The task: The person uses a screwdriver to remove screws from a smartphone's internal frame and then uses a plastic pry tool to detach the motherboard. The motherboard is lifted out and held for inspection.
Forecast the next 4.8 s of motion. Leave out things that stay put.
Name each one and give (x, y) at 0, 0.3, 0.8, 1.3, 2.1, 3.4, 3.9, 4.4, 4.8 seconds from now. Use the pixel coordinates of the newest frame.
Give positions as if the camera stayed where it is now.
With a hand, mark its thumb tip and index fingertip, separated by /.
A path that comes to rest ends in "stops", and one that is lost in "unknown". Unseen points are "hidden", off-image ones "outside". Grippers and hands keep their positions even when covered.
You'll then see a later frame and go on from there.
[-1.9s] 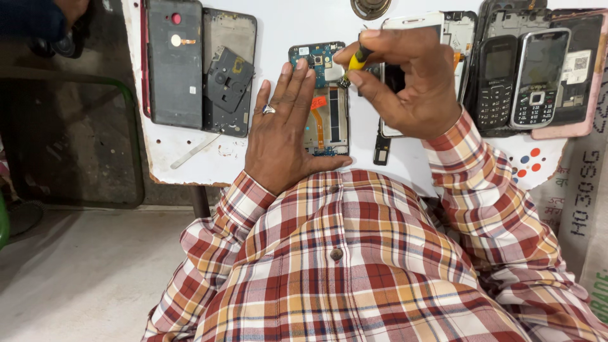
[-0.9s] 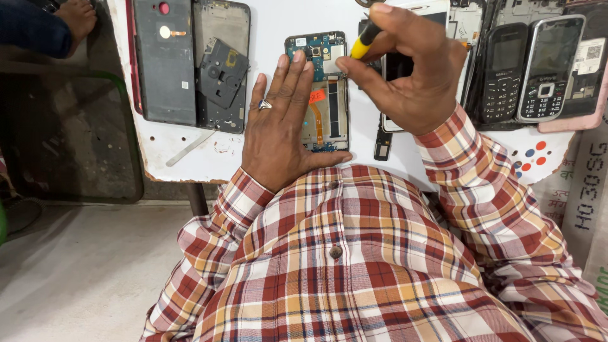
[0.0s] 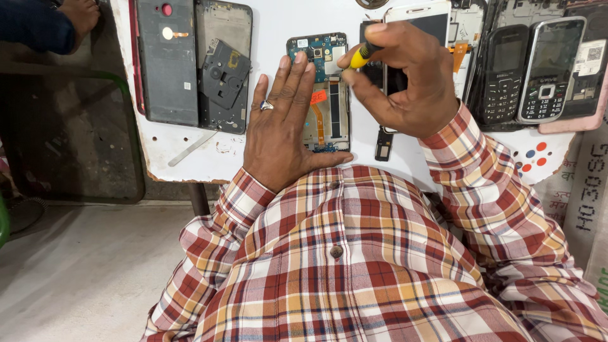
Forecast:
yellow and black screwdriver: (359, 59) (353, 65) (353, 60) (357, 58) (359, 58) (359, 54) (357, 55) (354, 65) (369, 39)
right hand: (344, 76)/(374, 35) (333, 80)/(365, 46) (344, 77)/(365, 43) (344, 77)/(376, 35) (353, 75)/(374, 34) (350, 76)/(373, 26) (349, 75)/(368, 31) (348, 77)/(364, 40) (362, 61)/outside

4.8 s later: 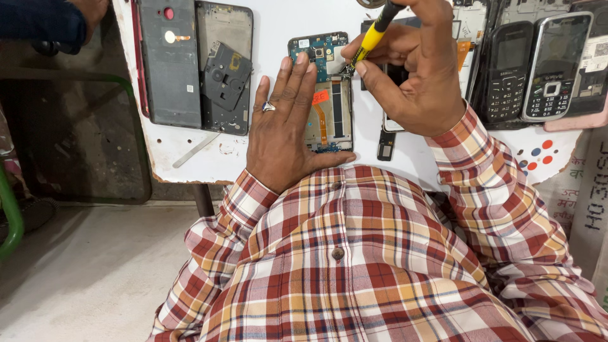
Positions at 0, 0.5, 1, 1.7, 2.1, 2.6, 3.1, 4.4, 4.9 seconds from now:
yellow and black screwdriver: (371, 39) (381, 16) (359, 47) (372, 32) (371, 27) (370, 19) (426, 44) (422, 66) (448, 39)
left hand: (355, 164)/(309, 66) (357, 163)/(310, 66) (356, 164)/(308, 66) (355, 165)/(309, 66) (355, 166)/(308, 68) (356, 166)/(309, 66) (355, 150)/(312, 63) (353, 148)/(357, 138) (331, 116)/(320, 90)
right hand: (365, 62)/outside (371, 45)/outside (354, 67)/(374, 16) (364, 54)/outside (350, 86)/(341, 60) (360, 47)/outside (409, 70)/outside (400, 99)/(480, 10) (415, 69)/(516, 3)

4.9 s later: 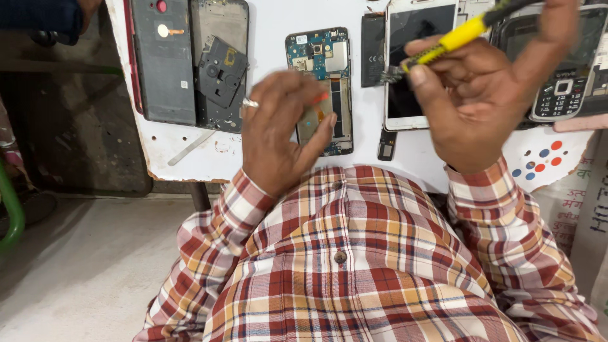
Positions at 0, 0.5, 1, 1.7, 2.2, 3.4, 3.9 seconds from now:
yellow and black screwdriver: (454, 40) (380, 45) (381, 50) (372, 57) (362, 69) (377, 174) (372, 171)
opened smartphone with blue motherboard and orange sticker: (321, 92) (321, 96) (322, 96) (324, 96) (322, 102) (345, 201) (345, 195)
left hand: (331, 118)/(320, 91) (340, 115)/(314, 67) (341, 116)/(316, 67) (344, 116)/(318, 66) (341, 120)/(316, 70) (363, 213)/(338, 169) (350, 246)/(336, 167)
right hand: (418, 69)/(527, 3) (363, 66)/(416, 7) (364, 69)/(411, 6) (351, 74)/(392, 32) (352, 84)/(372, 44) (362, 188)/(383, 152) (367, 188)/(374, 155)

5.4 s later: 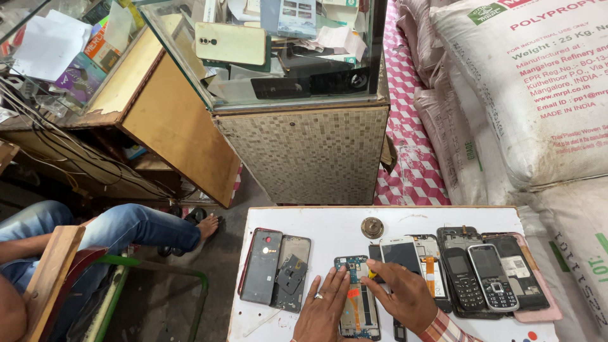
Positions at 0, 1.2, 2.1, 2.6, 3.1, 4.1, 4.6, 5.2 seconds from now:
yellow and black screwdriver: (372, 274) (388, 253) (384, 245) (389, 242) (388, 243) (381, 251) (378, 254) (375, 253)
opened smartphone with blue motherboard and orange sticker: (356, 295) (365, 278) (361, 275) stops
left hand: (367, 336)/(344, 276) (378, 329)/(358, 261) stops
right hand: (365, 286)/(371, 262) (378, 262)/(393, 236) (382, 258)/(390, 228) (383, 255)/(399, 226) (382, 254)/(397, 228) (376, 260)/(386, 239) (373, 265)/(381, 246) (375, 263)/(376, 240)

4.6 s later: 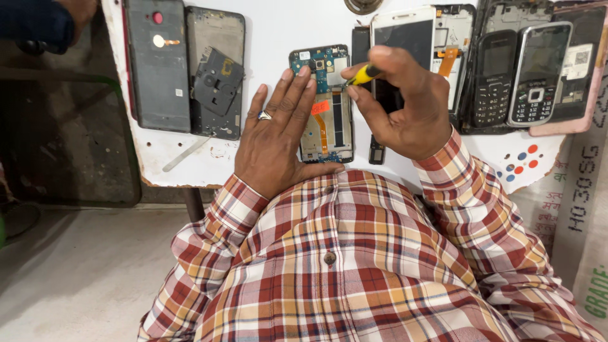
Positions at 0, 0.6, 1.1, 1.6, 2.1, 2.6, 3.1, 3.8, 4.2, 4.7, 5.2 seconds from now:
yellow and black screwdriver: (362, 75) (356, 73) (373, 65) (372, 61) (367, 41) (374, 30) (377, 23) (429, 0) (386, 131) (386, 140) (384, 129)
opened smartphone with blue motherboard and orange sticker: (322, 105) (321, 106) (323, 105) (323, 105) (323, 83) (322, 82) (324, 79) (324, 79) (323, 80) (323, 83) (310, 63)
small black speaker module: (377, 151) (377, 151) (377, 151) (377, 151) (377, 151) (377, 151) (377, 151) (377, 151) (377, 151) (372, 153) (363, 148)
left hand: (343, 175)/(310, 81) (342, 178)/(309, 81) (343, 177)/(312, 80) (342, 176)/(309, 81) (339, 152)/(304, 84) (341, 149)/(305, 84) (341, 147)/(305, 82) (341, 149)/(305, 81) (312, 81)/(281, 17) (310, 73)/(283, 24) (297, 62)/(276, 52)
right hand: (348, 93)/(375, 58) (351, 90)/(366, 42) (355, 80)/(394, 30) (351, 86)/(396, 26) (354, 58)/(385, 10) (349, 49)/outside (352, 52)/outside (401, 38)/outside (383, 146)/(371, 97) (391, 167)/(376, 143) (373, 158)/(374, 131)

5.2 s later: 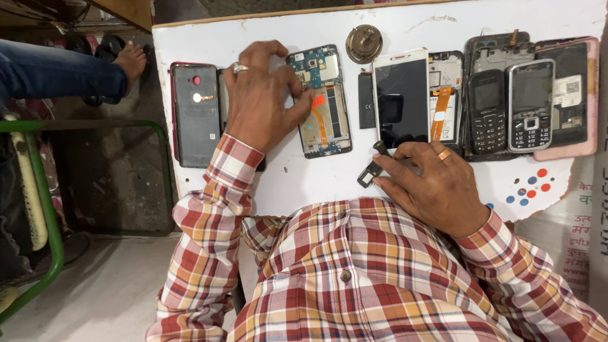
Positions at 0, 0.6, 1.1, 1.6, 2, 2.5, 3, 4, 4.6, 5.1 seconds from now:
yellow and black screwdriver: (388, 156) hidden hidden (362, 164) stops
opened smartphone with blue motherboard and orange sticker: (320, 101) (323, 102) (322, 108) (174, 125) (140, 174) (151, 175) (216, 207) (314, 188) (313, 194) (310, 189)
thin flat silver pry tool: hidden hidden hidden hidden (207, 191) (236, 164) (272, 130) (453, 220) (448, 238) (434, 242)
small black speaker module: (370, 174) hidden hidden hidden hidden hidden hidden hidden (354, 165) hidden
left hand: (309, 100)/(291, 93) (318, 105)/(290, 55) (307, 110)/(283, 59) (147, 131)/(126, 89) (117, 174)/(97, 145) (125, 177)/(107, 134) (187, 208)/(187, 161) (296, 199)/(293, 175) (296, 205)/(295, 182) (297, 200)/(294, 173)
right hand: (379, 182)/(378, 158) (341, 163)/(344, 139) (342, 163)/(350, 144) (331, 169)/(333, 148) (244, 204)/(241, 197) (222, 213)/(200, 205) (317, 144)/(295, 120) (385, 202)/(394, 187) (376, 216)/(380, 201) (366, 206)/(370, 194)

